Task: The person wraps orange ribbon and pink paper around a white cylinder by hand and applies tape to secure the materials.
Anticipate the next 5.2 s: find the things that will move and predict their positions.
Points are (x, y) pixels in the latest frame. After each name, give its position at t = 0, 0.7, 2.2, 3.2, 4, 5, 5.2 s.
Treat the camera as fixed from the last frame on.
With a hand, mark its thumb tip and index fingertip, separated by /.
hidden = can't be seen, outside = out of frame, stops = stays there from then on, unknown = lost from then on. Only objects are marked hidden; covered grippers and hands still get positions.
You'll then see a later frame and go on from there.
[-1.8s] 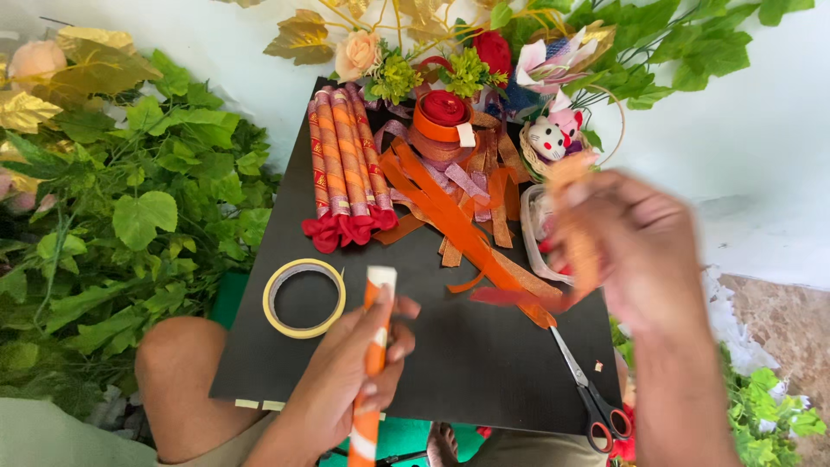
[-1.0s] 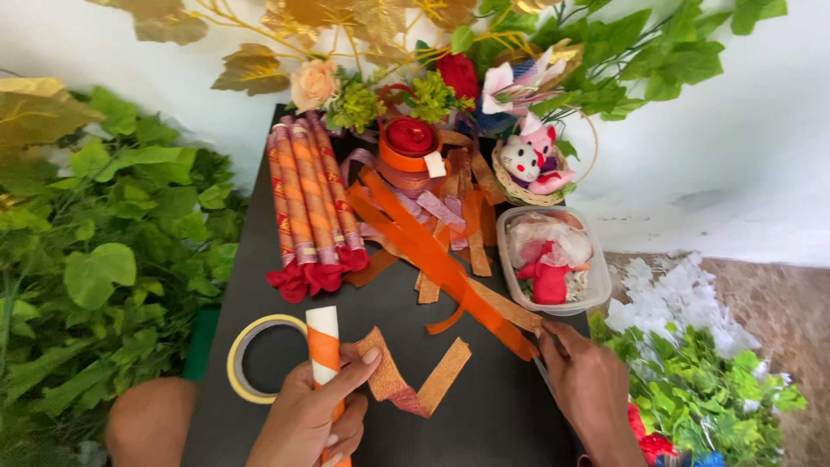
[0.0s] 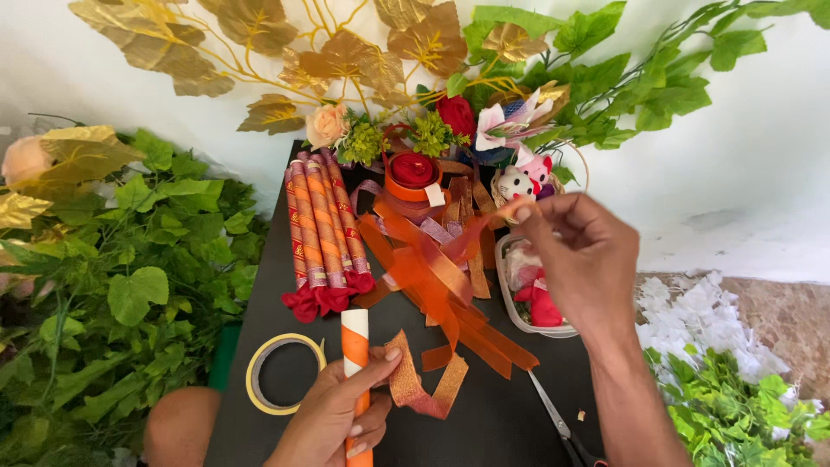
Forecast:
white tube wrapped in orange ribbon: (358, 393) (439, 337) (436, 327) (468, 260) (401, 276) (373, 399) (397, 447)
gold-orange glitter ribbon strip: (425, 402) (471, 307) (452, 292) stops
orange-pink glitter ribbon strip: (467, 246) (589, 263) (550, 327) (535, 261) (470, 252) (440, 403) (457, 428)
left hand: (396, 349)/(399, 359) (459, 249)/(466, 248) (501, 283)/(499, 296) (568, 211)/(545, 232) (429, 212)/(416, 222) (434, 383)/(428, 393) (458, 438)/(457, 450)
right hand: (519, 211)/(522, 214) (656, 287)/(656, 283) (562, 315)/(571, 294) (520, 294)/(496, 293) (505, 290)/(491, 283) (464, 411)/(455, 382) (450, 403)/(444, 396)

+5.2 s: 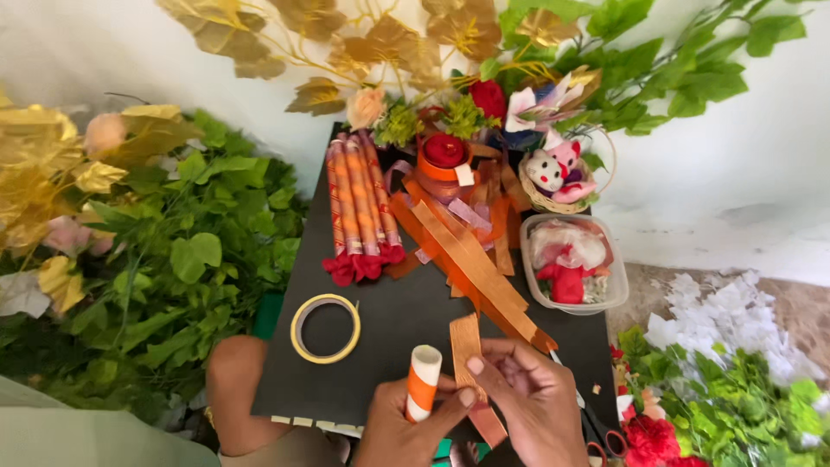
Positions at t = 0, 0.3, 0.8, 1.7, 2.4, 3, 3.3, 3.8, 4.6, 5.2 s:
white tube wrapped in orange ribbon: (420, 396) (412, 417) (427, 425) (442, 396) (441, 388) (442, 395) (443, 394) (446, 395) (449, 387) (450, 388)
orange-pink glitter ribbon strip: (475, 383) (477, 409) (464, 421) (474, 405) (475, 413) (480, 419) stops
left hand: (475, 391)/(474, 403) (454, 420)/(459, 399) (439, 399)/(449, 414) (442, 358)/(471, 384) (461, 366)/(478, 363) (480, 377)/(484, 367) (480, 372)/(483, 376) (475, 369)/(492, 368) (469, 358)/(485, 384) (472, 360)/(481, 391)
right hand: (469, 360)/(464, 355) (483, 378)/(486, 368) (476, 407)/(473, 399) (461, 371)/(475, 367) (473, 379)/(485, 377) (477, 376)/(487, 378) stops

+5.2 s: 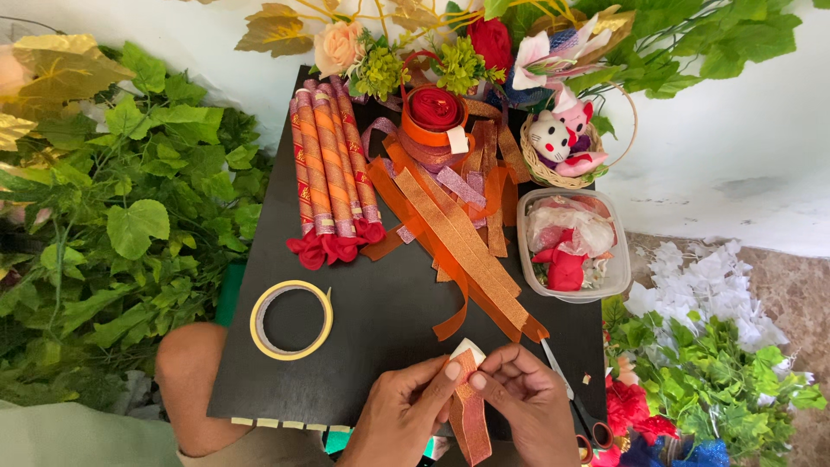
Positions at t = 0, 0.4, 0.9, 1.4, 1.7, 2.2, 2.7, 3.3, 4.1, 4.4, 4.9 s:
white tube wrapped in orange ribbon: (436, 396) (438, 396) (438, 402) (438, 409) (439, 411) (437, 413) (435, 416) (431, 419) stops
orange-pink glitter ribbon strip: (472, 423) (473, 423) (472, 428) (473, 434) (475, 438) (473, 439) (471, 441) stops
left hand: (461, 365)/(470, 398) (464, 365)/(461, 403) (470, 380)/(485, 365) (475, 391)/(483, 371) (479, 397)/(485, 382) (480, 398)/(484, 380) (475, 397)/(484, 382) (472, 399)/(482, 383) (471, 404)/(476, 409) (476, 399)/(486, 401) (474, 398)/(484, 409)
right hand: (471, 376)/(479, 375) (474, 375)/(481, 376) (484, 386)/(491, 336) (481, 387)/(473, 354) (481, 388)/(474, 358) (480, 387)/(475, 358) (479, 395)/(472, 367) stops

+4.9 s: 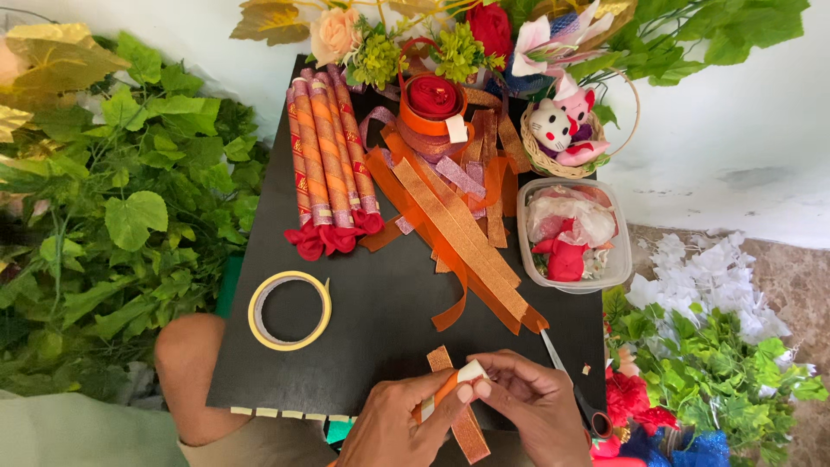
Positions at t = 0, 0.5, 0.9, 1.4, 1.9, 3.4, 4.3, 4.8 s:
white tube wrapped in orange ribbon: (425, 410) (396, 392) (362, 379) (350, 383) (362, 407) (381, 412) stops
orange-pink glitter ribbon strip: (468, 435) (454, 417) (437, 407) (423, 408) (427, 418) (448, 426) stops
left hand: (472, 387)/(482, 398) (449, 362)/(430, 411) (412, 346)/(397, 393) (395, 354)/(421, 358) (415, 372)/(440, 375) (452, 382)/(435, 410) (458, 383)/(451, 403) (456, 383)/(452, 402)
right hand: (475, 384)/(468, 361) outside/(477, 457) (363, 438)/(365, 427) (375, 422)/(371, 434) (460, 447)/(460, 440) (452, 376)/(459, 380) (450, 378)/(460, 374) (451, 376)/(458, 373)

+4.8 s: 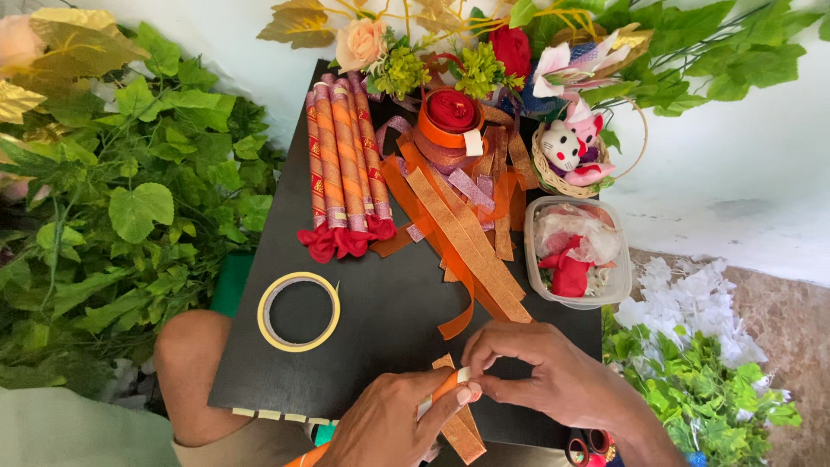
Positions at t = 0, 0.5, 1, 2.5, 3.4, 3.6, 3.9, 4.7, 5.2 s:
white tube wrapped in orange ribbon: (396, 418) (405, 416) (418, 418) (422, 383) (418, 377) stops
orange-pink glitter ribbon strip: (463, 433) (467, 437) (472, 434) (452, 385) (455, 371) (451, 373) (445, 383) (444, 371) (446, 390)
left hand: (469, 389)/(462, 409) (473, 391)/(486, 385) (478, 389)/(491, 376) (438, 338)/(454, 370) (427, 334)/(455, 349) (425, 336)/(439, 367) (424, 334)/(453, 343) (417, 331)/(446, 335) (419, 335)/(445, 342)
right hand: (468, 382)/(473, 380) (479, 387)/(459, 376) (483, 394)/(468, 380) (450, 357)/(452, 376) (438, 369)/(445, 348) (437, 368)/(447, 338) (442, 360)/(434, 354) (435, 364)/(436, 338) (435, 360)/(428, 360)

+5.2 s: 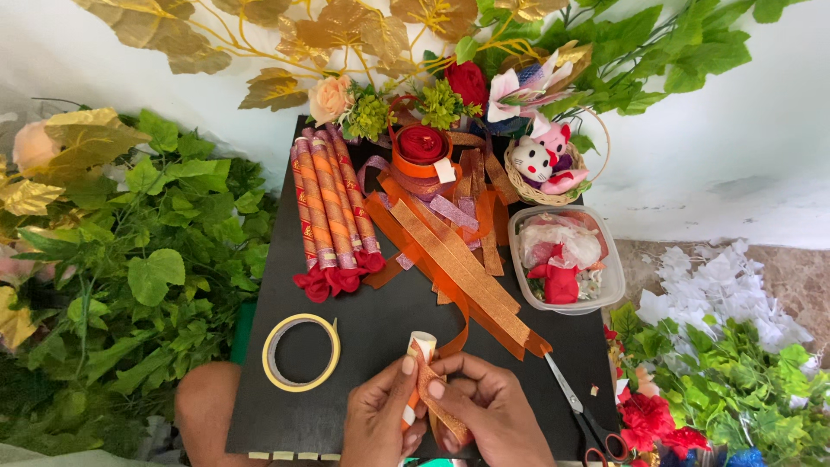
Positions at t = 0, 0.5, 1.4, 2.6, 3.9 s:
white tube wrapped in orange ribbon: (410, 402) (411, 403) (409, 402) (414, 409) (438, 405)
orange-pink glitter ribbon strip: (442, 413) (445, 416) (442, 404) (440, 400) (455, 399)
left hand: (411, 361)/(440, 365) (411, 363)/(437, 354) (410, 359)/(439, 358) (415, 363)/(432, 377) (437, 364)/(476, 386)
right hand: (426, 384)/(422, 385) (426, 378)/(430, 376) (430, 370)/(423, 369) (436, 375)/(444, 373) (455, 370)/(437, 362)

